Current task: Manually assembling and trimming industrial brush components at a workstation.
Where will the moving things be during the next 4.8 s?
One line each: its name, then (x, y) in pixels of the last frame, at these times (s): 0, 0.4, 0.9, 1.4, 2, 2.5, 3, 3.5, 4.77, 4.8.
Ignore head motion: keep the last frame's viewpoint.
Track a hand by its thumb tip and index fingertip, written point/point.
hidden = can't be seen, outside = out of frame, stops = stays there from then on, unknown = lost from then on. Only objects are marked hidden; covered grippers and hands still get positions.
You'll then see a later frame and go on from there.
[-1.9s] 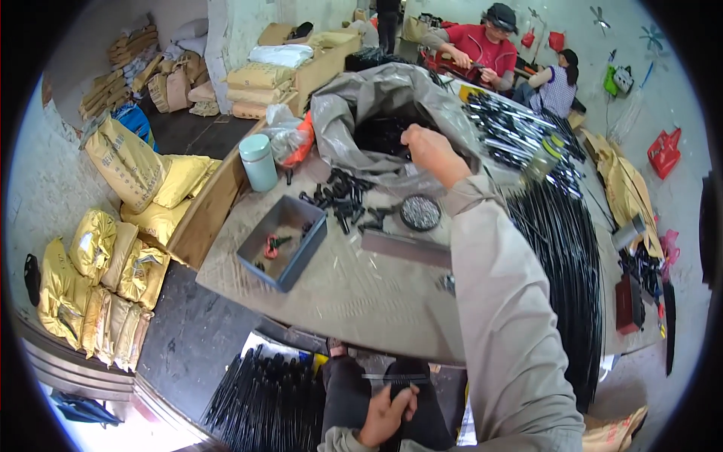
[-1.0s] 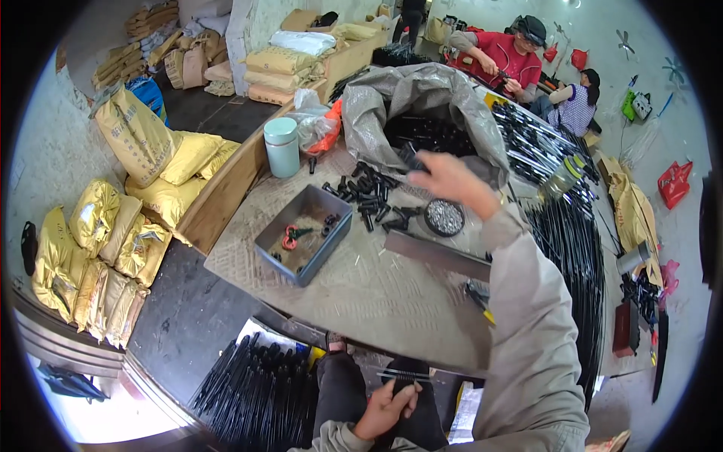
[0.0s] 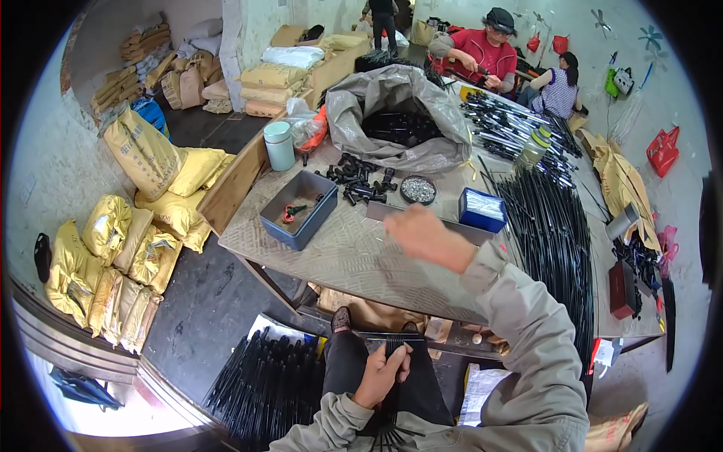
bundle of black ribs threaded on wire: (393, 389) (389, 396) (395, 406) (414, 415) (419, 425) (420, 423) (422, 421) (419, 419) stops
black plastic notched runner: hidden hidden (410, 306) (431, 339) (424, 354) (424, 356) (420, 357) (416, 362) (401, 357) (401, 356)
black plastic tube sleeve: hidden hidden (432, 299) (453, 324) (441, 331) (435, 332) (433, 333) (433, 338) (453, 371) (453, 371)
right hand: (392, 237)/(391, 229) (387, 185)/(388, 182) (411, 303)/(403, 290) (435, 328)/(427, 326) (423, 343)/(423, 341) (413, 345)/(427, 344) (407, 344)/(432, 343) (406, 350)/(431, 345) (438, 364)/(440, 348) (437, 363)/(439, 348)

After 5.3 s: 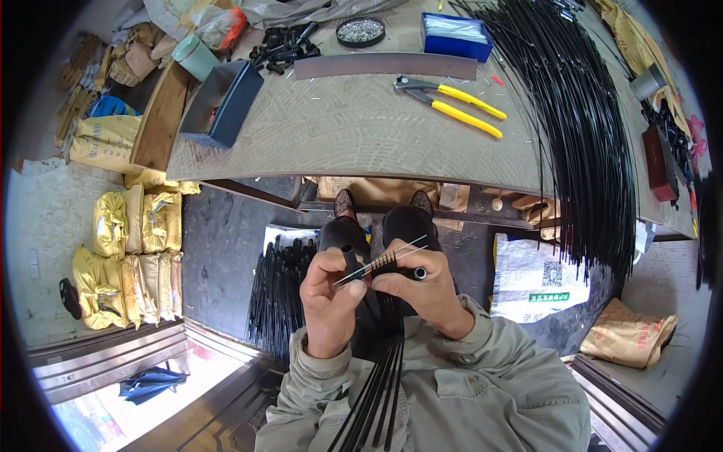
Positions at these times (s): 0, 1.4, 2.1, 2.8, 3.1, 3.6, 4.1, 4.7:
bundle of black ribs threaded on wire: (387, 342) (382, 356) (379, 350) (379, 352) (379, 341) (377, 344) stops
black plastic notched runner: (351, 261) (333, 278) (329, 270) (328, 271) (370, 250) (376, 254) (367, 251) (363, 253)
black plastic tube sleeve: (413, 273) (390, 295) (395, 288) (384, 286) (476, 205) (359, 216) (356, 216) (351, 226)
left hand: (362, 282)/(344, 261) (335, 296)/(344, 280) (334, 293)/(342, 272) (331, 291)/(339, 268) (364, 270)/(370, 252) (375, 274)/(376, 258) (374, 272)/(373, 245) (375, 273)/(371, 245)
right hand: (375, 285)/(372, 271) (353, 308)/(359, 288) (357, 295)/(359, 282) (350, 295)/(351, 280) (485, 173)/(456, 168) (352, 232)/(335, 192) (362, 228)/(338, 191) (363, 234)/(335, 203)

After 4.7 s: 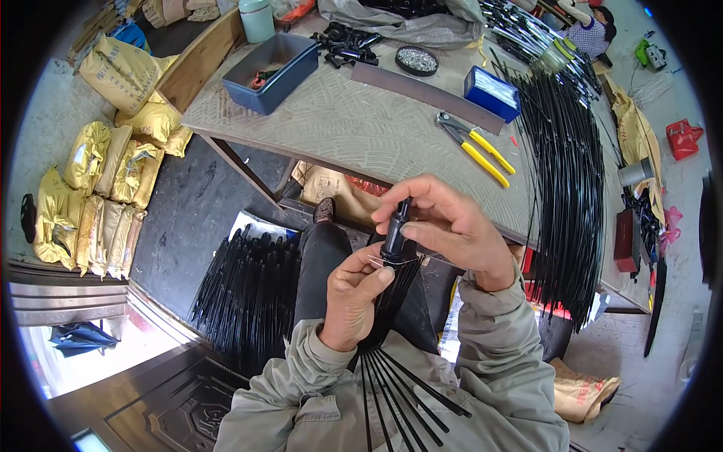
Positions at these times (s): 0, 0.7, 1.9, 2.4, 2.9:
bundle of black ribs threaded on wire: (373, 341) (375, 343) (381, 327) (375, 314) (376, 313)
black plastic notched runner: (391, 250) (391, 255) (348, 235) (342, 231) (344, 227)
black plastic tube sleeve: (399, 220) (396, 225) (343, 207) (338, 204) (340, 201)
left hand: (389, 273)/(389, 247) (385, 276)/(386, 251) (343, 257)/(350, 238) (336, 254)/(343, 241) (338, 252)/(341, 239)
right hand: (408, 230)/(389, 197) (405, 241)/(387, 194) (425, 325)/(425, 325) (397, 303)/(401, 302) (400, 304)/(402, 305)

